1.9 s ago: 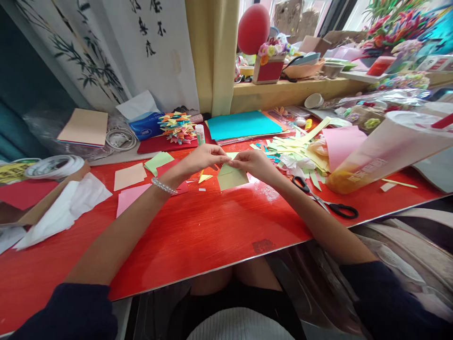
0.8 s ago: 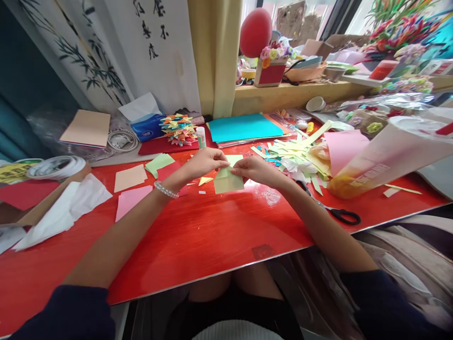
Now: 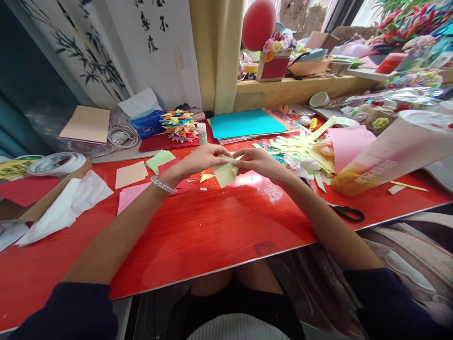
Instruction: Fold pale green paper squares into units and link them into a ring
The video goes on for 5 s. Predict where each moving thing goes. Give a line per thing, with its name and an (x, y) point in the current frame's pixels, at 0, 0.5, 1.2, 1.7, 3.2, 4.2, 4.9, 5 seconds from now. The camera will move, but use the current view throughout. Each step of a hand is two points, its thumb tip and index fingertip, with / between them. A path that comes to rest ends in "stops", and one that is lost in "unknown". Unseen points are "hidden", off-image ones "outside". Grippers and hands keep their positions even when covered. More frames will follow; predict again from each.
pale green paper square: (226, 172) (230, 145) (235, 148) (236, 154) (237, 154) (237, 166) (235, 173) (235, 173)
left hand: (232, 162)/(233, 160) (233, 157)/(230, 142) (231, 147)/(227, 134) (232, 143)/(228, 134) (233, 143)/(233, 145) (236, 155)/(235, 153) (236, 163)/(236, 161) (236, 164)/(236, 162)
right hand: (231, 162)/(231, 163) (233, 151)/(235, 157) (234, 153)/(230, 153) (242, 145)/(236, 140) (244, 147)/(232, 138) (235, 158)/(231, 161) (232, 174)/(243, 174) (232, 174)/(242, 175)

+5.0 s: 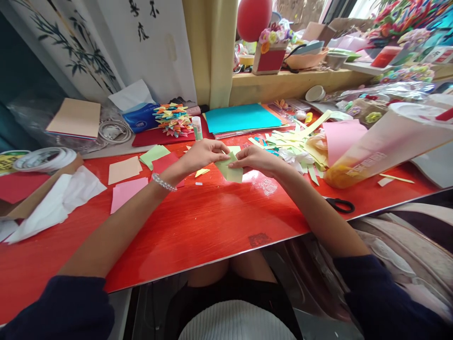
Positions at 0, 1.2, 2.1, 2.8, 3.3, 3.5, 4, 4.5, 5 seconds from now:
pale green paper square: (229, 167) (227, 163) (232, 145) (232, 151) (232, 154) (232, 156) (229, 154) (229, 158) (228, 149)
left hand: (231, 158)/(231, 156) (229, 150)/(223, 154) (229, 139)/(226, 138) (226, 144)/(234, 141) (233, 143)/(235, 140) (232, 144)/(233, 140) (229, 143)/(233, 142) (232, 146)/(230, 148) (228, 139)/(224, 142)
right hand: (226, 168)/(236, 169) (228, 155)/(236, 164) (230, 148)/(227, 147) (236, 133)/(229, 146) (232, 142)/(230, 147) (231, 143)/(231, 149) (232, 139)/(231, 150) (229, 145)/(232, 152) (230, 151)/(228, 151)

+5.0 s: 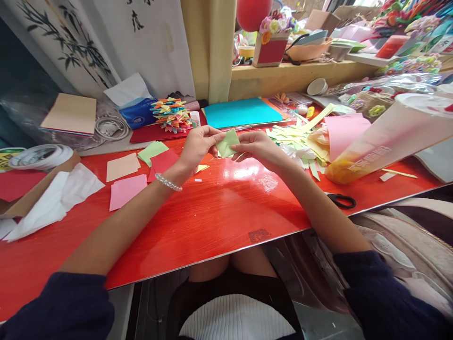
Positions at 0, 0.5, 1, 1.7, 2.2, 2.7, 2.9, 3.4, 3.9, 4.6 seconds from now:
pale green paper square: (228, 144) (233, 139) (232, 138) (226, 146) (222, 155) (223, 148) (222, 146) (226, 143) (230, 137) (232, 139)
left hand: (228, 134)/(223, 138) (235, 138)/(231, 139) (226, 137)/(232, 133) (225, 138)/(223, 116) (233, 139)/(233, 138) (231, 138)/(226, 144) (230, 130)/(223, 142) (230, 141)/(224, 141) (226, 136)/(230, 129) (227, 138)/(232, 132)
right hand: (230, 146)/(228, 146) (233, 141)/(231, 138) (241, 137)/(240, 133) (227, 149)/(231, 151) (213, 168)/(218, 172) (220, 146)/(222, 155) (223, 143)/(225, 152) (231, 137)/(234, 143) (236, 135)/(234, 128) (236, 133)/(230, 137)

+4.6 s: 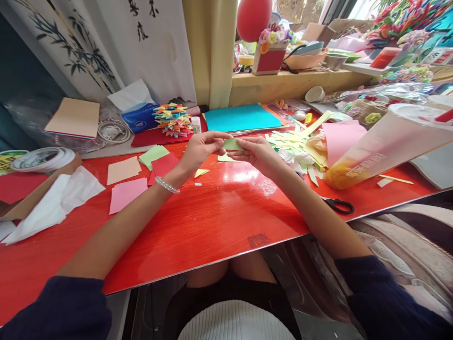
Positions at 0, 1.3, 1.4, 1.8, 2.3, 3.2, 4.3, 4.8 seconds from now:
left hand: (227, 144)/(232, 138) (227, 148)/(232, 145) (226, 149)/(232, 146) (231, 149)/(227, 145) (233, 153)/(230, 156) (236, 155)/(226, 156) (232, 150)/(236, 140) (230, 140)/(235, 137)
right hand: (236, 138)/(230, 143) (232, 145)/(228, 148) (231, 147)/(227, 149) (230, 151)/(227, 153) (228, 148)/(232, 156) (226, 149)/(228, 154) (229, 149)/(222, 151) (231, 143)/(222, 148)

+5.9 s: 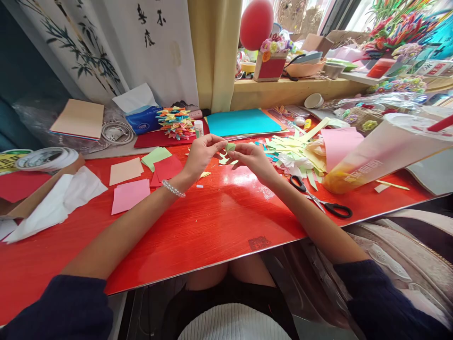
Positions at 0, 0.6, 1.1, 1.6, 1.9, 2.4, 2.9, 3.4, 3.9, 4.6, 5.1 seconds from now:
pale green paper square: (230, 148) (229, 151) (228, 153) (229, 155) (227, 157) (226, 157) (224, 160) (226, 157) (225, 152) (224, 157) (212, 157)
left hand: (231, 141)/(228, 144) (236, 147)/(231, 151) (234, 150)/(228, 155) (235, 155)/(226, 158) (231, 153)/(230, 156) (229, 149)/(230, 153) (230, 152)/(228, 156) (228, 151)/(233, 152) (229, 143)/(231, 150) (236, 153)/(227, 158) (219, 154)/(215, 153)
right hand: (229, 151)/(227, 154) (228, 152)/(227, 160) (227, 159)/(227, 166) (227, 161)/(224, 167) (227, 162)/(229, 169) (230, 156)/(233, 168) (227, 161)/(232, 170) (230, 158)/(235, 168) (231, 151)/(235, 162) (226, 160)/(231, 169) (230, 165)/(228, 150)

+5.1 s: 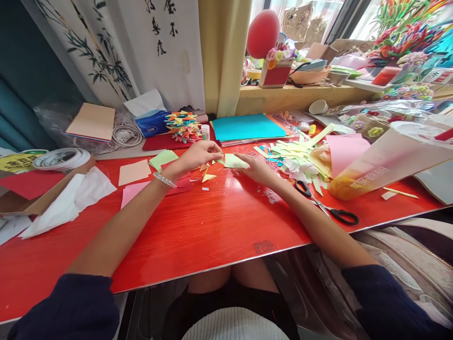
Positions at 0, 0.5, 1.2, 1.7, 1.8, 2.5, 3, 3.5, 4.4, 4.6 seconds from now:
pale green paper square: (235, 161) (236, 163) (236, 161) (234, 154) (237, 150) (217, 183) (206, 183) stops
left hand: (225, 158)/(221, 156) (219, 164)/(223, 164) (228, 147)/(227, 142) (227, 148)/(231, 144) (230, 152)/(231, 138) (206, 189)/(206, 191) (201, 182)/(194, 169) (205, 185)/(199, 188) (205, 182)/(204, 185) (203, 181)/(202, 185)
right hand: (235, 169)/(234, 154) (239, 167)/(236, 167) (248, 155)/(237, 156) (241, 151)/(236, 150) (244, 149)/(240, 148) (224, 176)/(211, 176) (212, 189)/(210, 167) (211, 187)/(211, 178) (212, 180)/(216, 188) (213, 181)/(218, 190)

